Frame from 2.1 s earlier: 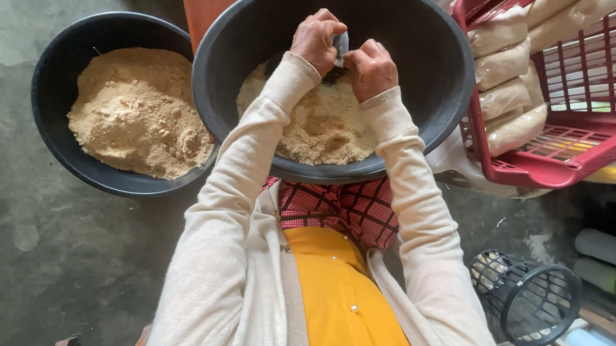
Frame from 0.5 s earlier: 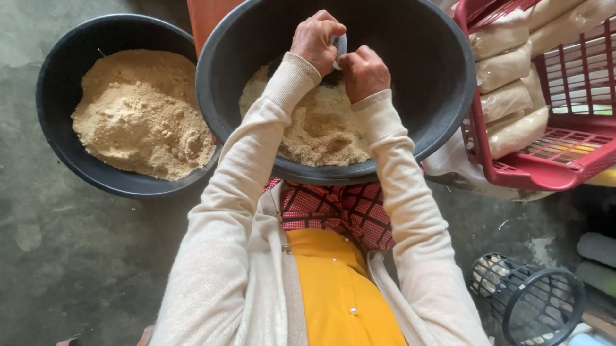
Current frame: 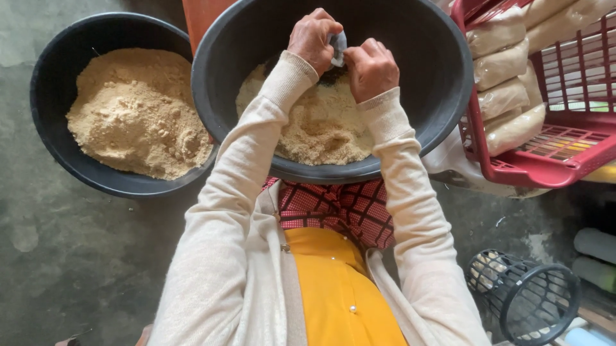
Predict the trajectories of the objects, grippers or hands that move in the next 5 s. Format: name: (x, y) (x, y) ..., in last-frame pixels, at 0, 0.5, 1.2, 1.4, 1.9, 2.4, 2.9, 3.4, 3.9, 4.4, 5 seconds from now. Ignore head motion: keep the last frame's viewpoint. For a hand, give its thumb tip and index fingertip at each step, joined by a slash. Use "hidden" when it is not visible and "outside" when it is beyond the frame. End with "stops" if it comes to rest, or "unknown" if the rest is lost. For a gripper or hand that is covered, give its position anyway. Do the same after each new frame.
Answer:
metal spoon: hidden hidden hidden hidden (358, 53) (353, 58) hidden hidden hidden (354, 62) (374, 112)
left hand: (323, 41)/(342, 31) (324, 43)/(343, 31) (325, 44)/(344, 31) (325, 43)/(343, 31) (331, 51)/(336, 52) (326, 55)/(338, 45) (335, 53)/(340, 38) (335, 54)/(340, 39) (337, 61)/(339, 42) (329, 59)/(340, 45) (326, 53)/(338, 44)
right hand: (347, 54)/(347, 55) (339, 58)/(338, 64) (349, 59)/(346, 60) (337, 65)/(337, 67) (368, 55)/(366, 54) (359, 61)/(360, 61) (344, 57)/(344, 61) (344, 62)/(341, 62) (345, 69)/(342, 68) (369, 63)/(366, 63) (405, 111)/(401, 109)

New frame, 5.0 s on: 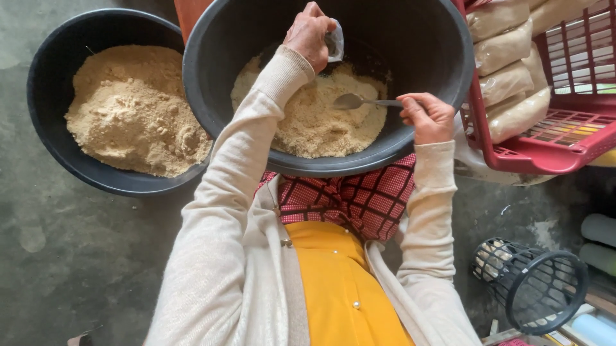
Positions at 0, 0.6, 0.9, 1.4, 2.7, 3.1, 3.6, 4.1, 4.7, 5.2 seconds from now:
metal spoon: (371, 102) (369, 110) (378, 69) (342, 40) hidden hidden hidden hidden hidden hidden
right hand: (403, 99)/(399, 98) (400, 101)/(394, 101) (424, 64)/(417, 65) (350, 39)/(348, 37) (340, 56)/(337, 56) (336, 60)/(337, 60) (331, 50)/(331, 52) (342, 48)/(340, 48) (339, 52)/(336, 53) (342, 53)/(341, 51)

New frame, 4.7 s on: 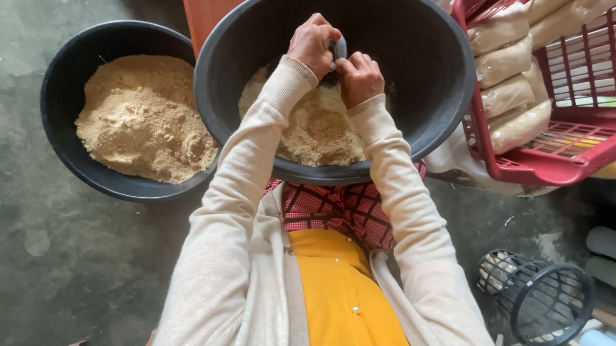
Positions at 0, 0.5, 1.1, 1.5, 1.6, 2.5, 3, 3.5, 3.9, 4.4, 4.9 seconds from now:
small clear plastic bag: (339, 50) (339, 50) (337, 53) (337, 53) (339, 53) (337, 50) (336, 55) (339, 55) (338, 59) stops
metal spoon: hidden hidden hidden hidden (347, 61) hidden hidden hidden (349, 64) (350, 75) (347, 118)
left hand: (320, 47)/(340, 38) (323, 49)/(340, 40) (322, 48)/(341, 39) (322, 48)/(340, 39) (321, 47)/(340, 40) (321, 48)/(338, 39) (323, 48)/(338, 40) (325, 48)/(340, 41) (323, 61)/(327, 60) (323, 73)/(333, 59) (323, 59)/(332, 55)
right hand: (343, 65)/(340, 65) (346, 65)/(345, 64) (345, 62)/(342, 57) (346, 60)/(346, 56) (350, 60)/(351, 57) (340, 59)/(337, 60) (342, 64)/(344, 68) (339, 68)/(340, 69) (352, 68)/(353, 67) (363, 76)/(360, 75) (378, 115)/(373, 115)

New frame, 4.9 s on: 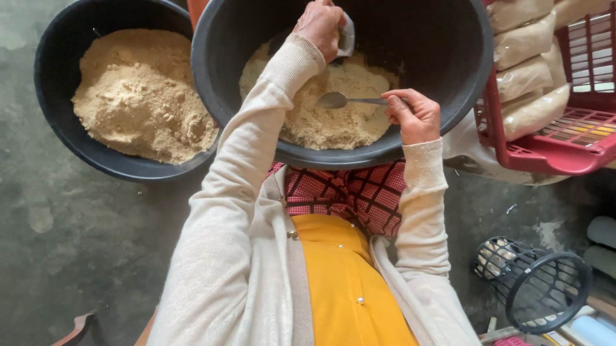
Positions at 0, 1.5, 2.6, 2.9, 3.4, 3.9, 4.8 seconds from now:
metal spoon: (357, 100) (370, 31) (353, 40) (354, 39) (355, 36) hidden hidden
left hand: (333, 34)/(342, 30) (343, 35)/(352, 15) (340, 35)/(350, 21) stops
right hand: (390, 97)/(384, 96) (387, 30)/(383, 29) (359, 42)/(357, 40) (356, 50)/(356, 48) (359, 39)/(359, 38) (359, 48)/(357, 46) (356, 54)/(352, 50)

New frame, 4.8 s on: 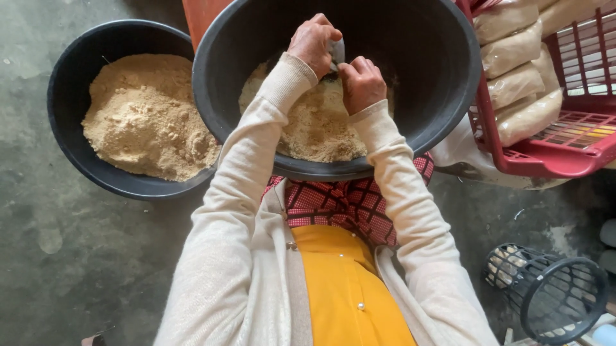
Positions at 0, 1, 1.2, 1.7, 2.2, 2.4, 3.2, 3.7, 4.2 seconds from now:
left hand: (324, 48)/(339, 39) (326, 45)/(338, 37) (328, 51)/(338, 43) (334, 58)/(337, 44) (330, 53)/(342, 43) (330, 62)/(337, 47) (335, 59)/(338, 44) (333, 56)/(339, 39) (329, 62)/(336, 46)

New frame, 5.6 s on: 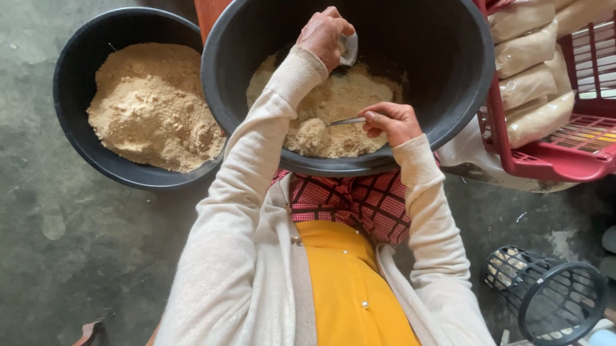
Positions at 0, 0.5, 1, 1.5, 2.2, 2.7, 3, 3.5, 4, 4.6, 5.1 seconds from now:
metal spoon: (342, 122) (390, 82) (375, 45) (368, 49) (355, 50) (359, 54) (355, 60) hidden hidden (354, 56) (351, 48)
right hand: (366, 115)/(361, 113) (430, 82)/(423, 78) (394, 40)/(389, 40) (378, 51)/(377, 48) (360, 54)/(359, 51) (365, 58)/(363, 54) (365, 60)/(361, 57) (367, 60)/(361, 55) (359, 59)/(358, 58) (361, 57)/(361, 58) (357, 53)/(357, 52)

